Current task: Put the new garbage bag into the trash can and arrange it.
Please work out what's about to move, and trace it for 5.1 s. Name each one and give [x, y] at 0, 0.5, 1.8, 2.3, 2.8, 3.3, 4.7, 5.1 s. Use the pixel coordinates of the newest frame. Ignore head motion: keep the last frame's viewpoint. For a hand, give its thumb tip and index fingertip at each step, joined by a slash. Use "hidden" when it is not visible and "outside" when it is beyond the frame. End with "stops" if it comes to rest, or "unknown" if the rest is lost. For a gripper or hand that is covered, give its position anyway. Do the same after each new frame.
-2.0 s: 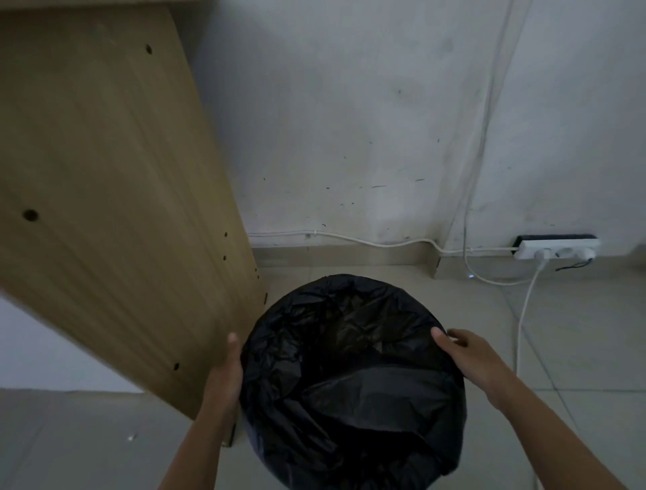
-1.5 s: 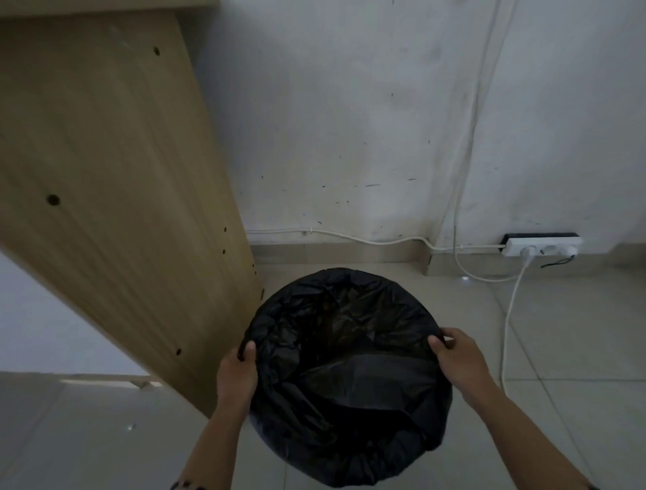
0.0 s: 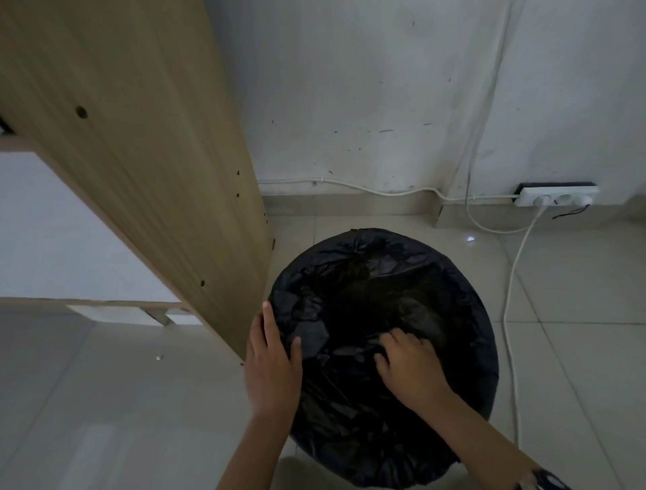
black garbage bag: [382, 357] [390, 362] [406, 364] [403, 359] [403, 358] [398, 348] [357, 304] [358, 304]
green plastic mesh trash can: [382, 367] [389, 370] [399, 367] [398, 363] [397, 361] [392, 351] [358, 314] [358, 314]
left hand: [302, 337]/[265, 303] [290, 344]/[269, 308] [315, 342]/[291, 301] [316, 337]/[292, 298] [316, 339]/[292, 298] [310, 322]/[282, 286] [269, 305]/[278, 309] [271, 310]/[280, 312]
right hand: [376, 363]/[379, 354] [364, 356]/[364, 340] [382, 375]/[379, 353] [346, 348]/[340, 323] [352, 366]/[351, 340] [363, 378]/[361, 353] [444, 286]/[454, 270] [443, 287]/[443, 284]

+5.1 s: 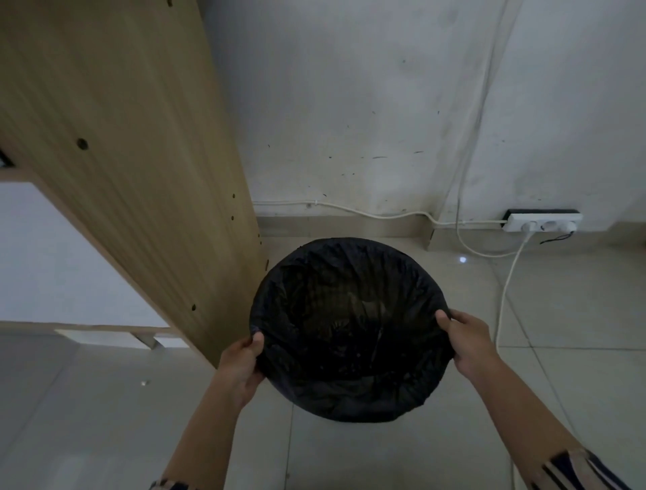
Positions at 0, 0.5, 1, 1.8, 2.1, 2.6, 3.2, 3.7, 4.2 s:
left hand: [263, 335]/[272, 336] [263, 341]/[274, 342] [255, 327]/[268, 336] [263, 328]/[270, 332] [268, 348]/[273, 347] [269, 272]/[262, 274] [263, 288]/[267, 295] [269, 265]/[266, 271] [273, 270]/[278, 281]
right hand: [435, 313]/[435, 310] [429, 336]/[425, 337] [427, 352]/[420, 353] [430, 353]/[429, 352] [438, 343]/[435, 341] [439, 332]/[434, 331] [437, 326]/[431, 324] [429, 272]/[423, 278] [416, 267]/[406, 272]

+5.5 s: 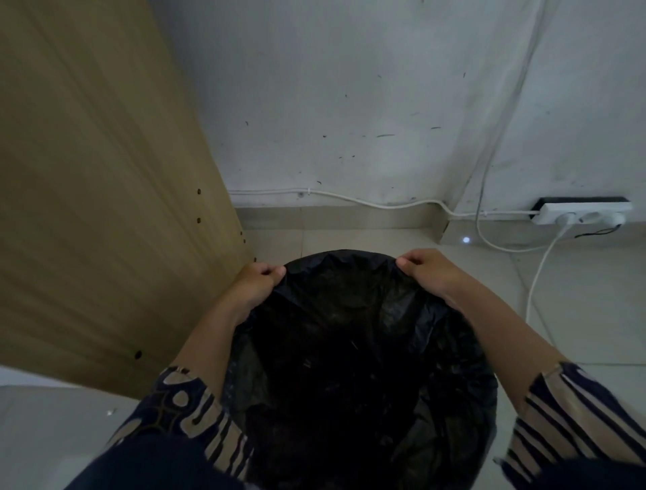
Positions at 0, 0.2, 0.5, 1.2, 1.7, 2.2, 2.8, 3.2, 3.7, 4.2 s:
black garbage bag: [358, 382] [356, 386] [355, 397] [356, 402] [354, 400] [404, 450] [427, 486] outside [377, 416] [356, 395]
green plastic mesh trash can: [358, 389] [356, 395] [355, 408] [356, 418] [353, 408] [403, 478] outside outside [376, 433] [354, 408]
left hand: [285, 264]/[286, 269] [261, 268]/[252, 266] [198, 353]/[224, 372] [239, 430]/[257, 421] [234, 392]/[241, 401] [255, 423]/[255, 419] [259, 460]/[254, 429] [267, 462]/[263, 435] [236, 400]/[239, 399] [240, 393]/[241, 399]
right hand: [395, 258]/[390, 267] [411, 259]/[406, 263] [471, 328]/[462, 336] [457, 457]/[437, 466] [425, 442]/[425, 406] [419, 460]/[403, 421] [433, 465]/[426, 403] [419, 488]/[405, 425] [381, 433]/[379, 389] [432, 482]/[423, 379]

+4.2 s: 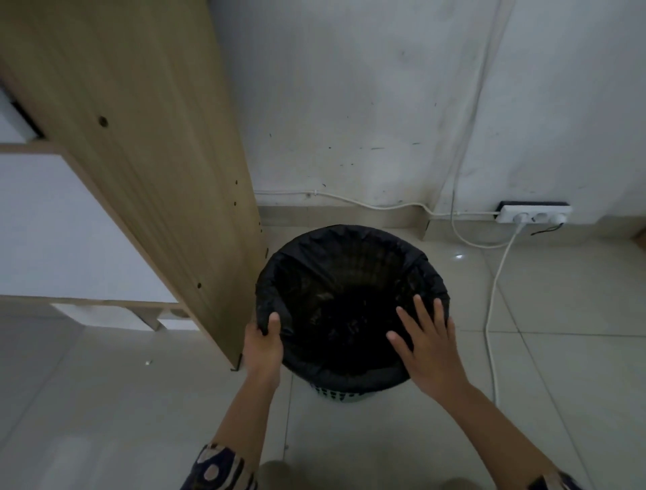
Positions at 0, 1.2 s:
left hand: [272, 309]/[269, 322] [345, 365]/[332, 327]
right hand: [397, 332]/[398, 303] [415, 364]/[387, 319]

